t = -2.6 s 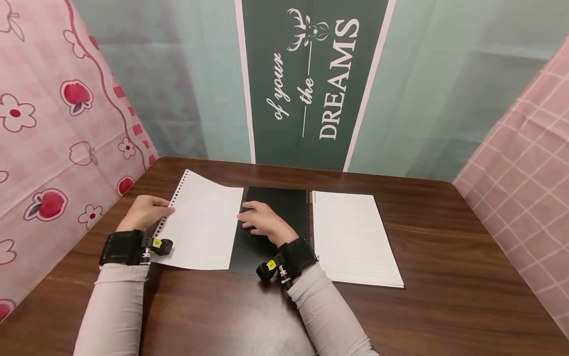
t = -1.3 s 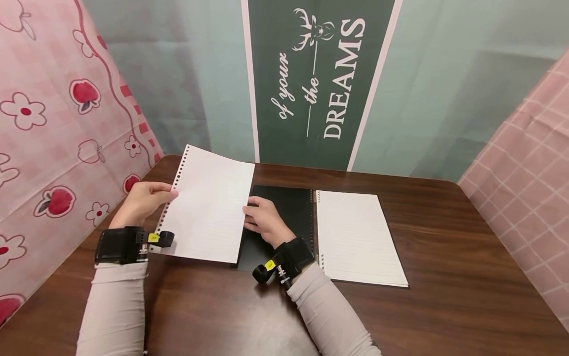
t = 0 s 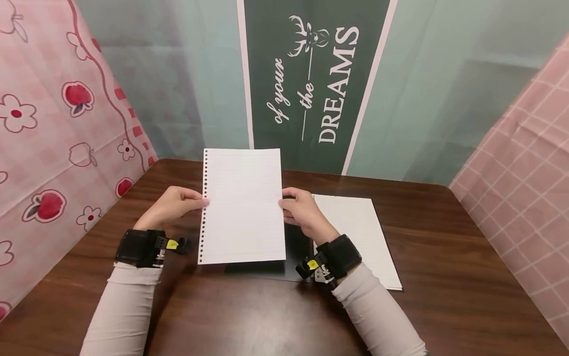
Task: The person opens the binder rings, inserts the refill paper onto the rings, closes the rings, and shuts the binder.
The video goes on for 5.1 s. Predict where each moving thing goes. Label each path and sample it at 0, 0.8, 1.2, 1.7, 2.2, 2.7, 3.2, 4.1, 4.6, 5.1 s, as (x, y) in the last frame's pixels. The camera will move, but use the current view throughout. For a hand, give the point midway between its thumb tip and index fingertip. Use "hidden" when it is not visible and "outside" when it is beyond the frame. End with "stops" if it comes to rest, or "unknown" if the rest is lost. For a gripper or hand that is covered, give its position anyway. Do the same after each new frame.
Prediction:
white punched refill sheet: (243, 206) (282, 209) (295, 209) (317, 209) (339, 212) (350, 220) (353, 220) (352, 225) (352, 226) (351, 230)
left hand: (210, 204) (248, 209) (262, 209) (283, 209) (306, 213) (318, 220) (321, 221) (321, 227) (321, 229) (317, 224)
right hand: (283, 197) (323, 203) (337, 204) (359, 203) (381, 210) (391, 213) (394, 214) (393, 220) (392, 221) (391, 226)

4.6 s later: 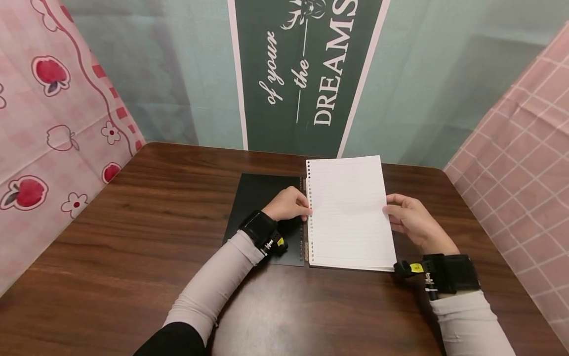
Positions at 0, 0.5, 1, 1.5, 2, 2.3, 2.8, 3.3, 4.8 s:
white punched refill sheet: (348, 212) (347, 216) (346, 220) (348, 222) (348, 223) (348, 222) (348, 222) (341, 222) (341, 222)
left hand: (316, 215) (312, 210) (314, 182) (316, 186) (316, 188) (316, 190) (318, 189) (307, 175) (306, 179)
right hand: (388, 206) (386, 211) (385, 214) (384, 213) (384, 213) (385, 214) (389, 209) (393, 195) (317, 182)

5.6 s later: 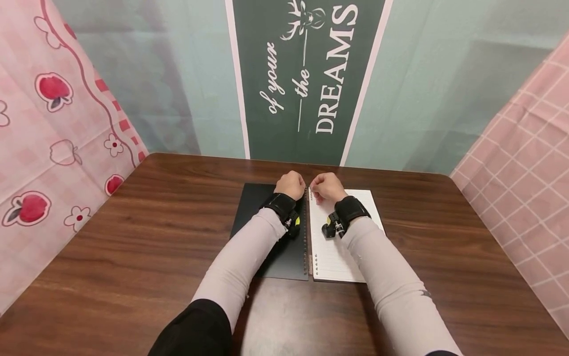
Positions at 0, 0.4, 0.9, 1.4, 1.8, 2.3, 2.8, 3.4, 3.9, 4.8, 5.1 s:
left hand: (309, 187) (310, 187) (310, 187) (309, 186) (308, 192) (311, 195) (310, 198) (303, 219) (306, 254) (310, 258) (312, 257)
right hand: (319, 189) (319, 189) (317, 189) (316, 189) (318, 196) (318, 197) (321, 199) (337, 220) (333, 251) (327, 258) (326, 257)

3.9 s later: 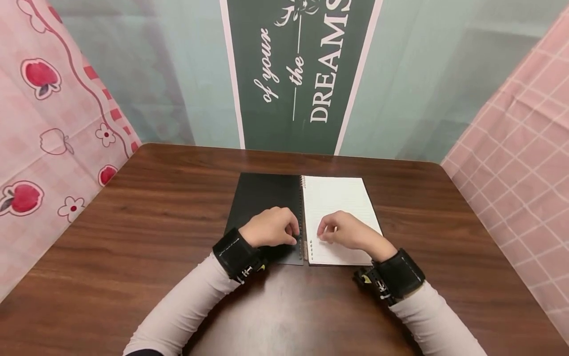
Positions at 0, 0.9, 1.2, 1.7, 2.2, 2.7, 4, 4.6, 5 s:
left hand: (301, 241) (305, 245) (307, 244) (308, 244) (307, 250) (309, 256) (248, 248) (240, 252) (244, 251)
right hand: (328, 238) (322, 245) (321, 244) (319, 244) (321, 250) (318, 255) (336, 214) (351, 205) (352, 214)

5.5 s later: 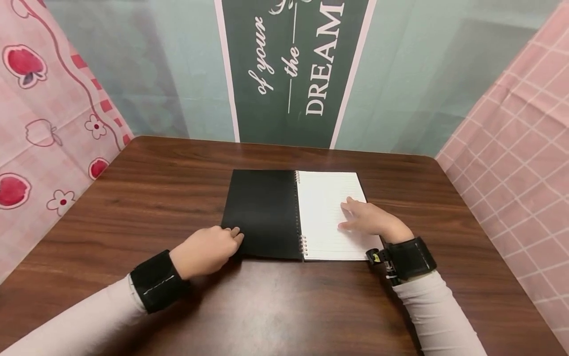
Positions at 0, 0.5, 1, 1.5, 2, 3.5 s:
black ring binder: (261, 213) (263, 205) (276, 194) (288, 190) (302, 182) (336, 201)
left hand: (238, 244) (233, 227) (262, 203) (285, 203) (318, 207) (380, 234)

